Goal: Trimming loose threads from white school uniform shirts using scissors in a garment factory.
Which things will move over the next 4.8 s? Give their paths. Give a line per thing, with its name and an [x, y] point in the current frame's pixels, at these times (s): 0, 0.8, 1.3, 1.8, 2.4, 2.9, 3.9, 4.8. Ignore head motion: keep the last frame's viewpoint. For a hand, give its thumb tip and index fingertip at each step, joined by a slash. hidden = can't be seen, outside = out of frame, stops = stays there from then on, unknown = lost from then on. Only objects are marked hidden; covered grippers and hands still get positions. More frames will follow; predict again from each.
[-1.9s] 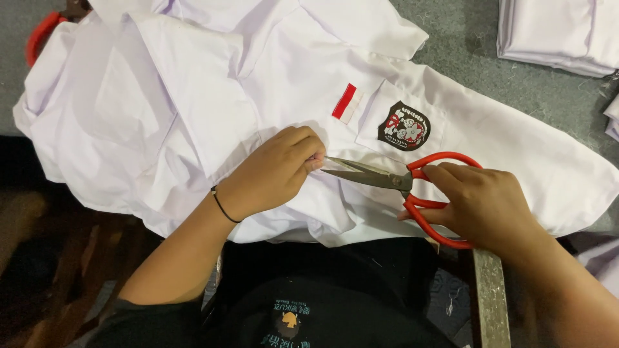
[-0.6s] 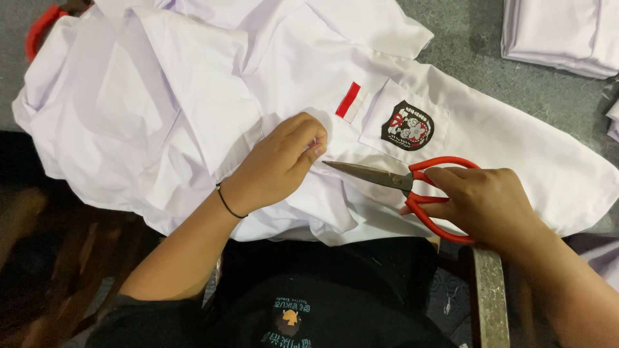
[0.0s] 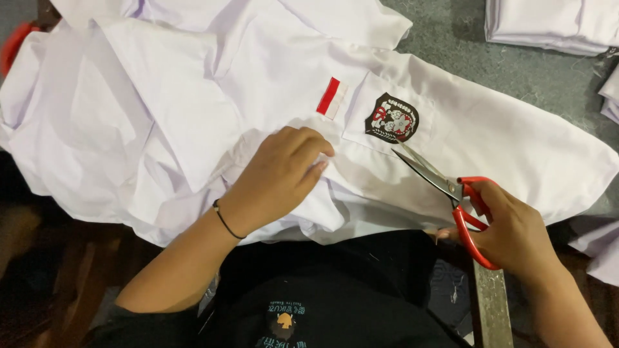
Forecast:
red-handled scissors: [455, 191] [451, 222] [444, 218] [446, 218] [440, 215] [509, 212] [507, 221] [529, 273]
white uniform shirt with flag patch and pocket badge: [319, 114] [326, 118] [329, 118] [327, 119] [327, 119] [331, 116] [337, 119] [345, 120]
left hand: [321, 164]/[328, 159] [353, 177]/[359, 189] [353, 177]/[363, 188] [352, 174]/[364, 186] [355, 175]/[365, 184] [372, 164]/[371, 172] [412, 197]/[431, 199] [442, 198]/[434, 200]
right hand: [441, 238]/[464, 190] [443, 260]/[471, 222] [440, 245]/[468, 220] [444, 243]/[471, 218] [441, 241]/[466, 217] [481, 255]/[515, 220] [478, 258]/[507, 222] [584, 298]/[507, 303]

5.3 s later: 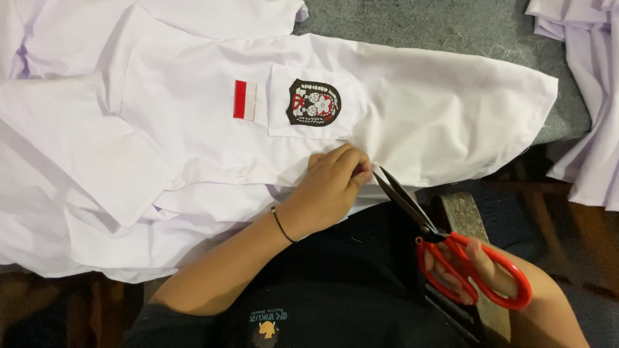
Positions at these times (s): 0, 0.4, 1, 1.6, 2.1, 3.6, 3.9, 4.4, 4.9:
red-handled scissors: [435, 235] [438, 235] [445, 230] [437, 240] [431, 238] [408, 239] [405, 242] [410, 239] [455, 208]
left hand: [360, 175]/[363, 179] [358, 173]/[362, 174] [340, 175]/[361, 182] [359, 180]/[361, 185] [362, 176]/[362, 183] [348, 174]/[358, 176] [355, 171]/[357, 176] [353, 172]/[356, 176] [363, 180]/[362, 163]
right hand: [475, 237]/[431, 274] [478, 239]/[450, 281] [483, 235]/[455, 274] [460, 248]/[432, 277] [463, 243]/[427, 275] [451, 273]/[395, 262] [428, 269]/[408, 281] [437, 271]/[416, 278] [466, 258]/[438, 232]

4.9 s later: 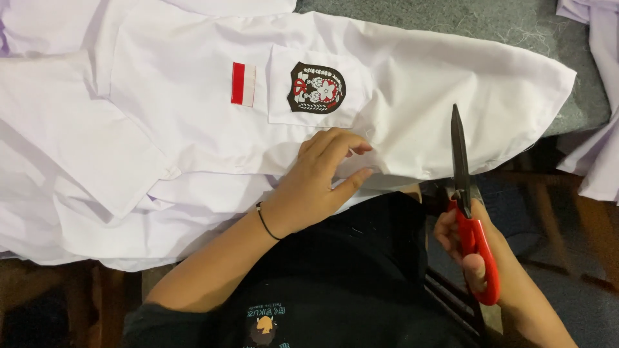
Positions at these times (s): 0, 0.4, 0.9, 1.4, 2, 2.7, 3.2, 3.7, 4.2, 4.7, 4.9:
red-handled scissors: [464, 203] [463, 211] [456, 228] [458, 210] [458, 195] [456, 194] [534, 163] [539, 160] [527, 163] [529, 160] [542, 157]
white uniform shirt with flag patch and pocket badge: [242, 108] [241, 111] [242, 111] [239, 115] [239, 115] [240, 114] [243, 118] [243, 118] [245, 114] [256, 118] [256, 118]
left hand: [368, 172]/[367, 154] [364, 165]/[363, 166] [358, 163]/[351, 167] [366, 154]/[356, 159] [369, 146]/[361, 157] [369, 144]/[362, 157] [359, 102]/[344, 118] outside [373, 132]/[371, 136] outside [373, 2]/outside
right hand: [475, 257]/[445, 227] [452, 269]/[462, 228] [439, 272]/[476, 222] [438, 263]/[512, 246] [450, 250]/[487, 198] [452, 238]/[481, 195] [512, 219]/[522, 186] [542, 215]/[503, 185] [529, 207]/[494, 185] [531, 204]/[495, 183] [540, 204]/[506, 178]

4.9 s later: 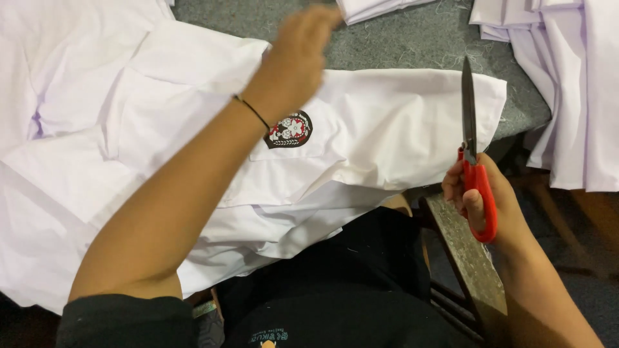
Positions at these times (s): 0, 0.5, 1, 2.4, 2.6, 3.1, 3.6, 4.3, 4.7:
red-handled scissors: [470, 155] [501, 143] [538, 134] [525, 44] [513, 73] [499, 93] stops
white uniform shirt with flag patch and pocket badge: [237, 157] [228, 156] [229, 156] [235, 133] [218, 126] [223, 129] stops
left hand: [313, 56]/[341, 20] [389, 174]/[390, 181] [377, 172]/[385, 186] unknown
right hand: [470, 193]/[452, 177] [506, 187]/[469, 167] [523, 160]/[490, 157] [474, 69]/[507, 73] [485, 90]/[471, 103] [500, 111]/[470, 115] [496, 111]/[469, 113] stops

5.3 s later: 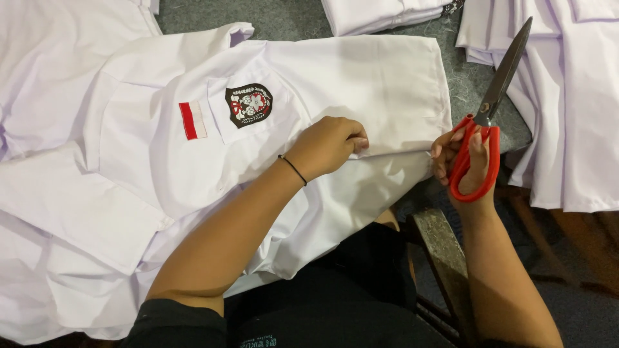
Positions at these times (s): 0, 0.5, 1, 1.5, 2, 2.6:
red-handled scissors: [483, 116] [482, 116] [480, 117] [474, 119] [429, 170] [408, 203]
right hand: [481, 133]/[457, 136] [480, 132]/[457, 136] [482, 138]/[454, 137] [481, 139]/[449, 141] [455, 180]/[416, 196] [453, 213]/[401, 241]

